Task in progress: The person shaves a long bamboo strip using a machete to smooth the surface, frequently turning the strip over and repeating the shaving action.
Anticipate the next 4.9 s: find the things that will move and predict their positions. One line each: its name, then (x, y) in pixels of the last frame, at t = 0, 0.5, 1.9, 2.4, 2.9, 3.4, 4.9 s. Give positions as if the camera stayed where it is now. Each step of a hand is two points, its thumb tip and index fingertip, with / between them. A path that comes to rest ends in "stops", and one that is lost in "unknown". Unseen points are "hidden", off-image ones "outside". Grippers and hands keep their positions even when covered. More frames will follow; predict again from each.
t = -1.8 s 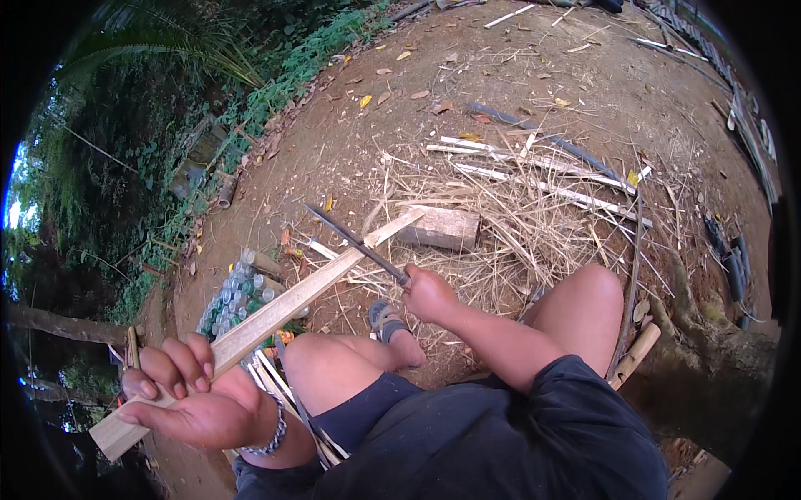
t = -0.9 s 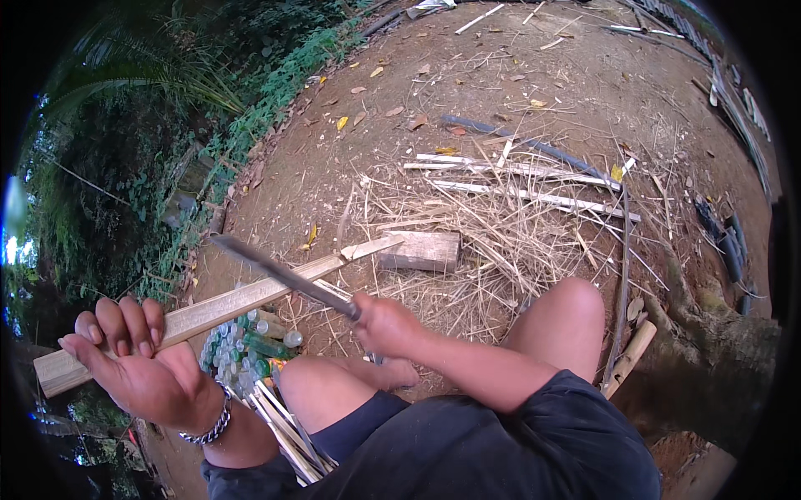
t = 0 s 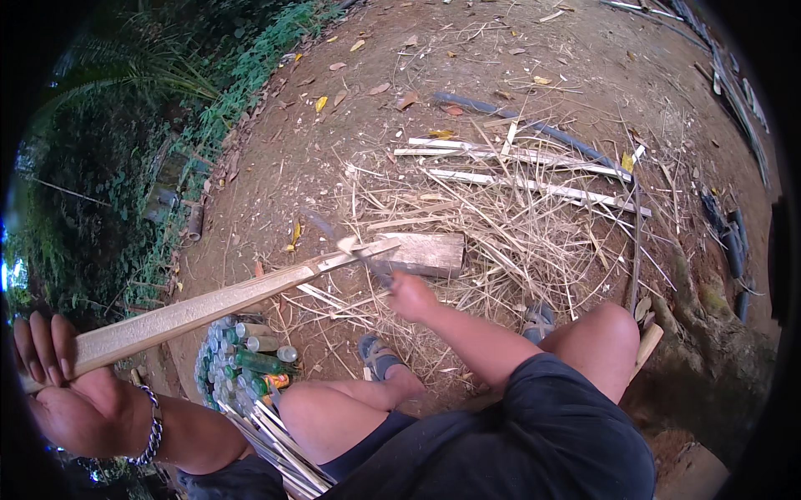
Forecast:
pointed bamboo strip: (238, 296) hidden (205, 453) (213, 378) (240, 307) (244, 294) (232, 424)
machete: (357, 251) (415, 259) (348, 292) (301, 288) (319, 263) (399, 260) (388, 284)
right hand: (386, 298)/(389, 293) (433, 293)/(435, 290) (391, 337)/(391, 327) (368, 333)/(368, 324) (372, 305)/(373, 301) (418, 297)/(421, 293) (403, 325)/(408, 316)

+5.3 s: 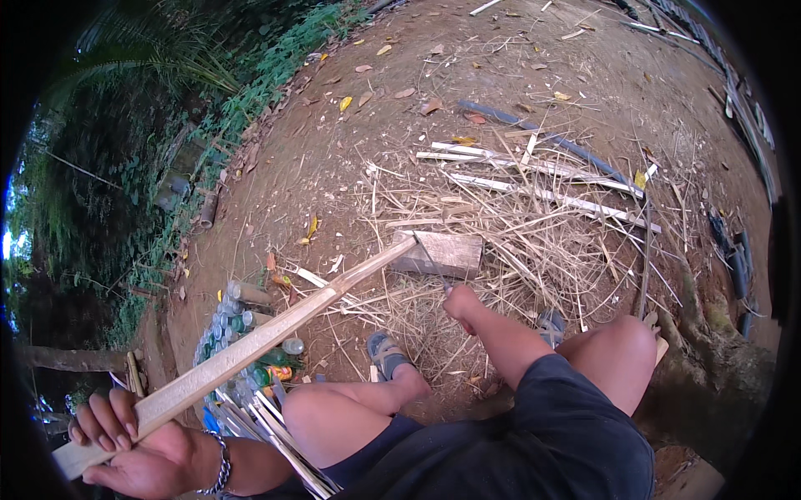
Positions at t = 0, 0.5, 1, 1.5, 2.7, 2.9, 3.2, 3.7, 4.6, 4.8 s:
pointed bamboo strip: (263, 337) (255, 345) (266, 384) (279, 330) (276, 452) (277, 443) (281, 417) (282, 359) (269, 362) (275, 397)
machete: (433, 262) (428, 260) (323, 296) (437, 261) (308, 343) (353, 300) (414, 281) (394, 263) (427, 252) (332, 301)
right hand: (441, 298)/(445, 295) (440, 293)/(444, 294) (375, 355)/(380, 345) (454, 292)/(458, 288) (384, 381)/(387, 370) (399, 358)/(400, 347) (421, 327)/(423, 317) (414, 311)/(418, 302) (431, 293)/(434, 291) (382, 366)/(386, 351)

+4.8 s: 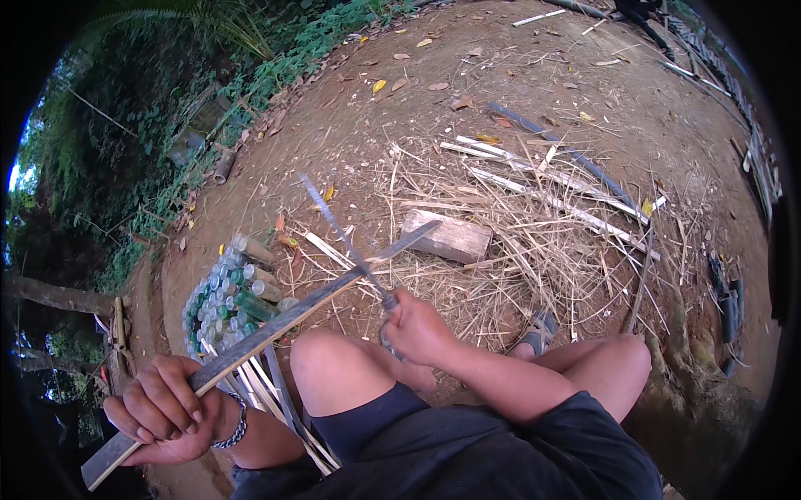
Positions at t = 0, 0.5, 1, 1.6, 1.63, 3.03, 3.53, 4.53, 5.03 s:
pointed bamboo strip: (290, 317) (288, 338) (301, 290) (303, 262) (304, 260) (271, 323) (279, 342) (301, 279) (297, 265)
machete: (353, 250) (323, 293) (403, 239) (434, 242) (419, 233) (358, 258) (320, 278) (389, 239) (466, 236)
left hand: (126, 467)/(143, 430) (141, 484)/(158, 446) (98, 433)/(122, 399) (47, 370)/(80, 334) (46, 370)/(80, 334) (119, 398)/(135, 361) (133, 430)/(154, 394) (95, 362)/(119, 346) (95, 331)/(119, 313)
right hand: (389, 322)/(394, 309) (387, 347)/(389, 332) (423, 296)/(427, 287) (442, 284)/(447, 281) (437, 282)/(441, 278) (392, 335)/(398, 321) (385, 340)/(387, 327) (434, 282)/(435, 273) (461, 274)/(466, 276)

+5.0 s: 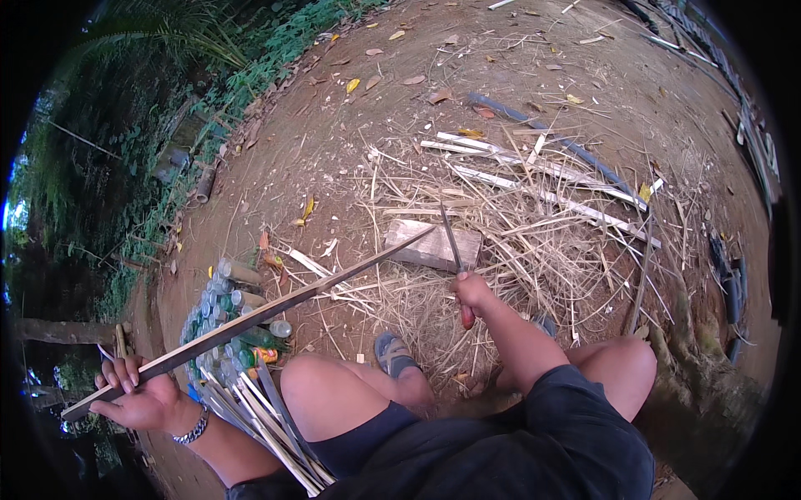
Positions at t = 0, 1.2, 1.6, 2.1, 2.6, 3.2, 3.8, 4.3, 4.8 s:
pointed bamboo strip: (269, 310) (274, 314) (263, 325) (267, 355) (275, 385) (282, 360) (260, 332) (236, 391) (242, 446)
machete: (452, 244) (363, 256) (452, 242) (288, 323) (327, 313) (450, 255) (457, 245) (495, 262) (483, 269)
left hand: (91, 405)/(107, 386) (80, 404)/(102, 386) (84, 416)/(105, 390) (125, 476)/(139, 442) outside/(169, 480) (133, 497)/(148, 461) (113, 430)/(126, 395) (254, 347)/(271, 333) (259, 476)/(264, 458)
right hand: (450, 285)/(455, 286) (416, 290)/(418, 282) (463, 275)/(467, 275) (370, 359)/(372, 349) (393, 361)/(394, 349) (467, 294)/(468, 286) (475, 281)/(479, 282) (495, 300)/(500, 297) (498, 312)/(500, 310)

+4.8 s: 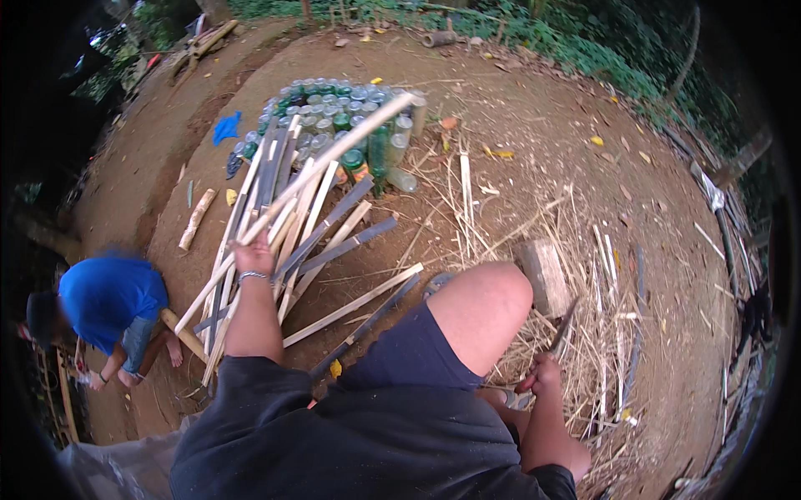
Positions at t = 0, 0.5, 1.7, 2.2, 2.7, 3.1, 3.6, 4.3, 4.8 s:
pointed bamboo strip: (278, 206) (273, 251) hidden hidden hidden hidden hidden hidden hidden
machete: (562, 330) (558, 337) (606, 415) (578, 350) (558, 358) (558, 360) (565, 423) (538, 469) (591, 477)
dark-backed bamboo strip: (584, 446) (584, 446) (584, 446) (584, 446) (584, 446) (584, 446) (574, 452) (537, 459) (553, 464)
left hand: (232, 238)/(254, 232) (474, 174)/(514, 211) (502, 261)/(494, 246) (602, 317)/(602, 307) (598, 295)/(600, 289) (585, 277)/(588, 275) (594, 270)/(599, 269) (598, 293)/(606, 288) (595, 315)/(601, 312)
right hand: (536, 359)/(539, 360) (530, 364)/(534, 367) (586, 428)/(587, 431) (569, 377)/(566, 379) (552, 389)/(549, 393) (552, 386)/(547, 393) (539, 434)/(540, 436) (516, 468)/(515, 473) (567, 465)/(567, 471)

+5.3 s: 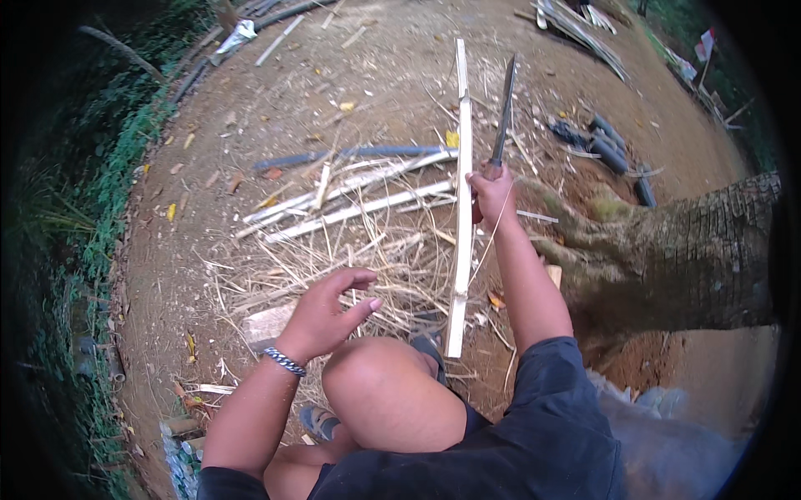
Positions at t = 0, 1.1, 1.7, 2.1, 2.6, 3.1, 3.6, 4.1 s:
machete: (504, 119) (146, 235) (223, 206) (186, 300) (95, 263) (25, 226) (35, 237) (42, 275)
dark-backed bamboo strip: (464, 200) (70, 262) (85, 306) (117, 310) (139, 302) (154, 282) (171, 302) (154, 316)
right hand: (470, 174)/(481, 167) (218, 333)/(215, 303) (289, 325)/(291, 293) (282, 407)/(279, 380) (192, 392)/(187, 351) (111, 355)/(96, 307) (137, 364)/(124, 321) (136, 384)/(119, 344)

